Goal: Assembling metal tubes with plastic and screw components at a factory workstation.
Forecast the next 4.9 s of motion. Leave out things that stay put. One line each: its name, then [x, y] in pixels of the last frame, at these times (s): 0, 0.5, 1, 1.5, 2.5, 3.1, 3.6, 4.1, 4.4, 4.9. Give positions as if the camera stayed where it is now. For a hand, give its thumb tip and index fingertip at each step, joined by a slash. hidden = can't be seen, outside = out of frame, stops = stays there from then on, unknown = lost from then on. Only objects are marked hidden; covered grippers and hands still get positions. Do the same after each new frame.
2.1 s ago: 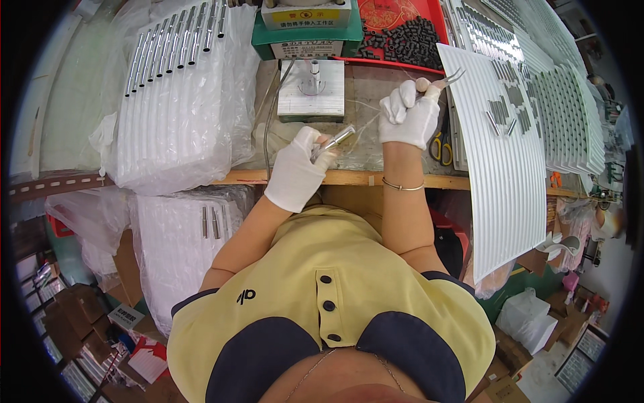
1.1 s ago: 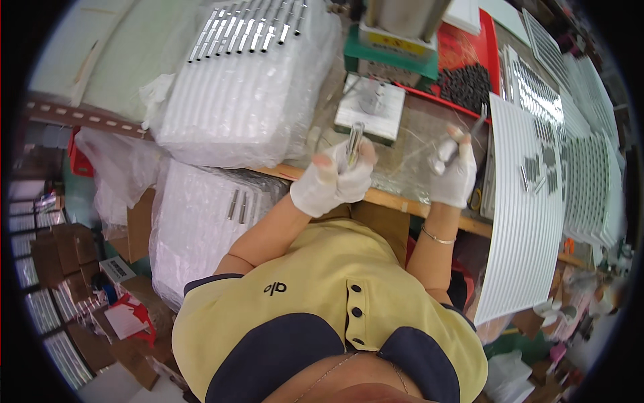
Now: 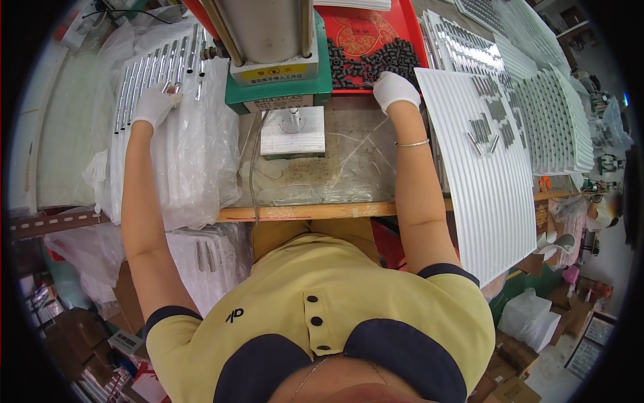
curved metal tweezers: [392, 101] [380, 93] [349, 151] [343, 149] [333, 146] [301, 112] [340, 138] [374, 120] [371, 133] [368, 136]
bunch of shiny metal tubes: [171, 89] [169, 123] [299, 157] [300, 156] [293, 160] [253, 128] [288, 164] [308, 178] [312, 179] [325, 186]
left hand: [178, 95]/[171, 90] [183, 131]/[182, 126] [317, 169]/[306, 153] [313, 162]/[310, 151] [317, 166]/[310, 156] [266, 130]/[263, 123] [310, 173]/[305, 163] [304, 172]/[321, 174] [306, 168]/[325, 182] [332, 196]/[319, 190]
right hand: [381, 85]/[381, 84] [383, 93]/[382, 94] [362, 153]/[361, 149] [471, 137]/[479, 137] [322, 157]/[322, 144] [292, 119]/[301, 105] [313, 158]/[310, 143] [376, 125]/[355, 112] [390, 113]/[368, 111] [384, 120]/[362, 133]

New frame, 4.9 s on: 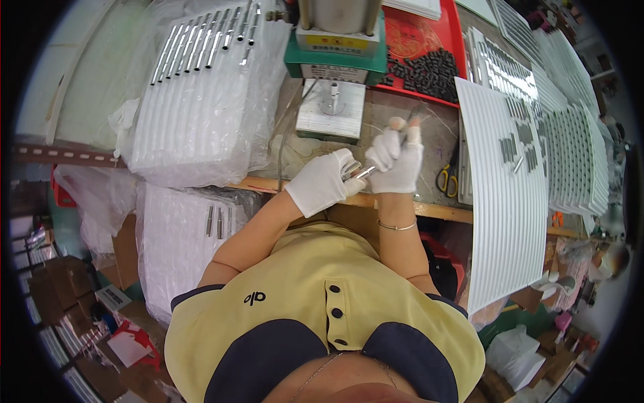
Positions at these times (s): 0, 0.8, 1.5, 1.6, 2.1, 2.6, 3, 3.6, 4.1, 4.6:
curved metal tweezers: [406, 131] [415, 91] [399, 118] [390, 132] [463, 124] [514, 123] [439, 118] [423, 132] [432, 136] hidden
bunch of shiny metal tubes: [355, 172] [243, 50] [336, 131] [343, 131] [342, 136] [345, 137] [332, 142] [331, 142] [329, 150] [327, 150]
small black plastic insert: hidden hidden hidden [365, 129] [376, 113] [387, 98] stops
short silver metal tube: hidden hidden hidden hidden hidden [497, 134] [418, 129] [417, 144] [424, 161] hidden
left hand: [360, 183]/[349, 175] [259, 65]/[248, 57] [345, 139]/[339, 128] [352, 141]/[346, 130] [354, 146]/[350, 136] [354, 147]/[351, 136] [347, 151]/[344, 139] [345, 152]/[342, 140] [348, 157]/[343, 148] [345, 158]/[341, 147]
right hand: [424, 120]/[402, 126] [418, 93]/[422, 96] [406, 120]/[403, 117] [402, 134]/[400, 134] [469, 135]/[481, 138] [503, 127]/[502, 133] [432, 117]/[423, 116] [416, 128]/[411, 133] [424, 143]/[418, 142] [504, 157]/[510, 159]

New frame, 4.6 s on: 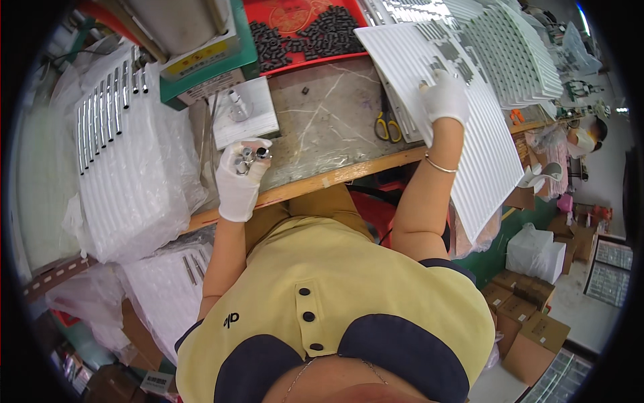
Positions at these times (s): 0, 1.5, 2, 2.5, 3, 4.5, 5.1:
curved metal tweezers: hidden hidden [429, 60] [289, 123] [270, 92] [315, 102] [330, 64]
bunch of shiny metal tubes: [248, 159] [261, 140] [265, 138] [256, 144] [230, 110] [284, 177] [91, 135]
left hand: [268, 158]/[259, 150] [279, 142]/[270, 136] [280, 143]/[271, 135] [276, 145]/[266, 142] [253, 113]/[233, 106] [283, 153]/[296, 155] [109, 136]/[103, 128]
right hand: [428, 79]/[436, 78] [385, 86]/[388, 80] [409, 70]/[416, 74] [290, 122]/[284, 106] [259, 107]/[262, 92] [328, 84]/[304, 98] [329, 67]/[331, 60]

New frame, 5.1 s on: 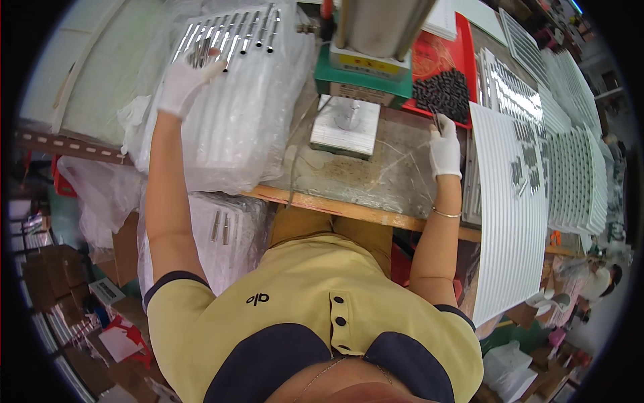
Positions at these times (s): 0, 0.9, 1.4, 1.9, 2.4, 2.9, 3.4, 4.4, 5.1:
curved metal tweezers: [437, 122] [282, 161] [316, 78] [336, 126] [296, 123] [259, 79] [407, 137] [419, 108] hidden
white grooved tray of long tubes: [219, 89] [218, 97] [214, 106] [220, 92] [216, 88] [200, 94] [209, 79] stops
bunch of shiny metal tubes: [202, 54] [142, 93] [143, 146] [142, 139] [141, 156] [194, 177] [197, 130] [334, 150] [359, 155]
left hand: [219, 67]/[216, 56] [155, 106]/[153, 108] [160, 144]/[155, 144] [157, 134]/[153, 135] [150, 157]/[142, 159] [212, 174]/[207, 176] [208, 139]/[196, 133] [348, 161]/[345, 150] [372, 168]/[370, 156]
right hand: [435, 125]/[438, 118] [271, 167]/[279, 166] [310, 82]/[308, 84] [331, 134]/[333, 118] [291, 130]/[286, 116] [258, 89]/[260, 76] [399, 140]/[401, 131] [418, 111]/[417, 109] [437, 160]/[435, 151]

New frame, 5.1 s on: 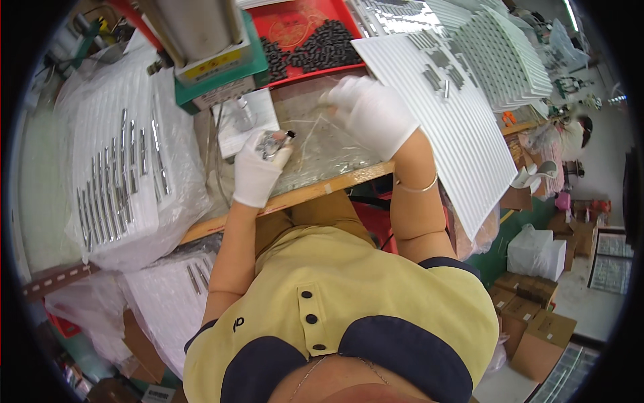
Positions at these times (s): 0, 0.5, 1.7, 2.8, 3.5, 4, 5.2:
curved metal tweezers: hidden hidden [283, 102] [282, 125] [315, 119] [326, 82] [304, 69]
bunch of shiny metal tubes: [272, 144] [262, 148] [239, 119] [249, 158] [263, 173] [112, 213] [240, 156]
left hand: [290, 148]/[282, 139] [284, 151]/[276, 142] [261, 125]/[242, 113] [268, 159]/[259, 154] [268, 166]/[276, 155] [127, 205]/[122, 206] [253, 166]/[242, 155]
right hand: [343, 107]/[338, 100] [425, 77]/[434, 74] [270, 121]/[279, 114] [265, 135]/[262, 127] [330, 96]/[306, 95] [334, 86]/[330, 87] [311, 68]/[311, 67]

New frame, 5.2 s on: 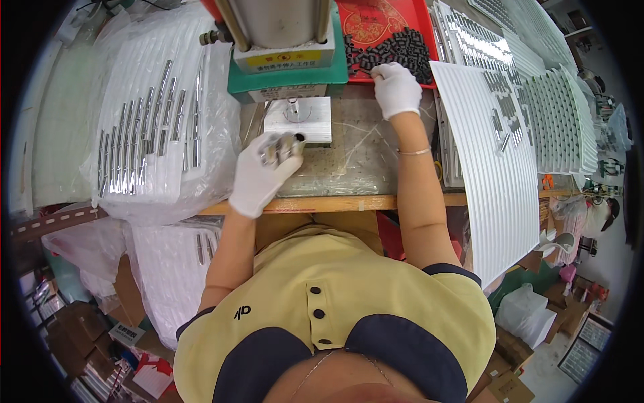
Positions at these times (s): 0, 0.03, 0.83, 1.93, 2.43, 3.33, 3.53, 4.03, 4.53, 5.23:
curved metal tweezers: [369, 73] [371, 75] hidden [333, 139] [314, 97] [305, 100] [306, 101] [317, 115] [334, 136] [307, 148]
bunch of shiny metal tubes: [282, 148] [285, 145] [321, 146] [298, 148] [284, 99] [262, 105] [273, 100] [237, 151] [281, 168] [273, 212]
left hand: [293, 163]/[283, 147] [301, 158]/[291, 142] [336, 159]/[331, 148] [322, 160]/[311, 141] [297, 103]/[286, 92] [277, 111]/[258, 102] [281, 120]/[264, 107] [259, 155]/[255, 148] [310, 188]/[299, 171] [298, 226]/[297, 225]
right hand: [376, 74]/[376, 73] [377, 74]/[376, 73] [510, 135]/[518, 144] [322, 145]/[330, 126] [304, 104]/[315, 91] [301, 107]/[307, 92] [301, 107]/[305, 90] [313, 116]/[331, 94] [313, 149]/[306, 149] [319, 135]/[303, 159]

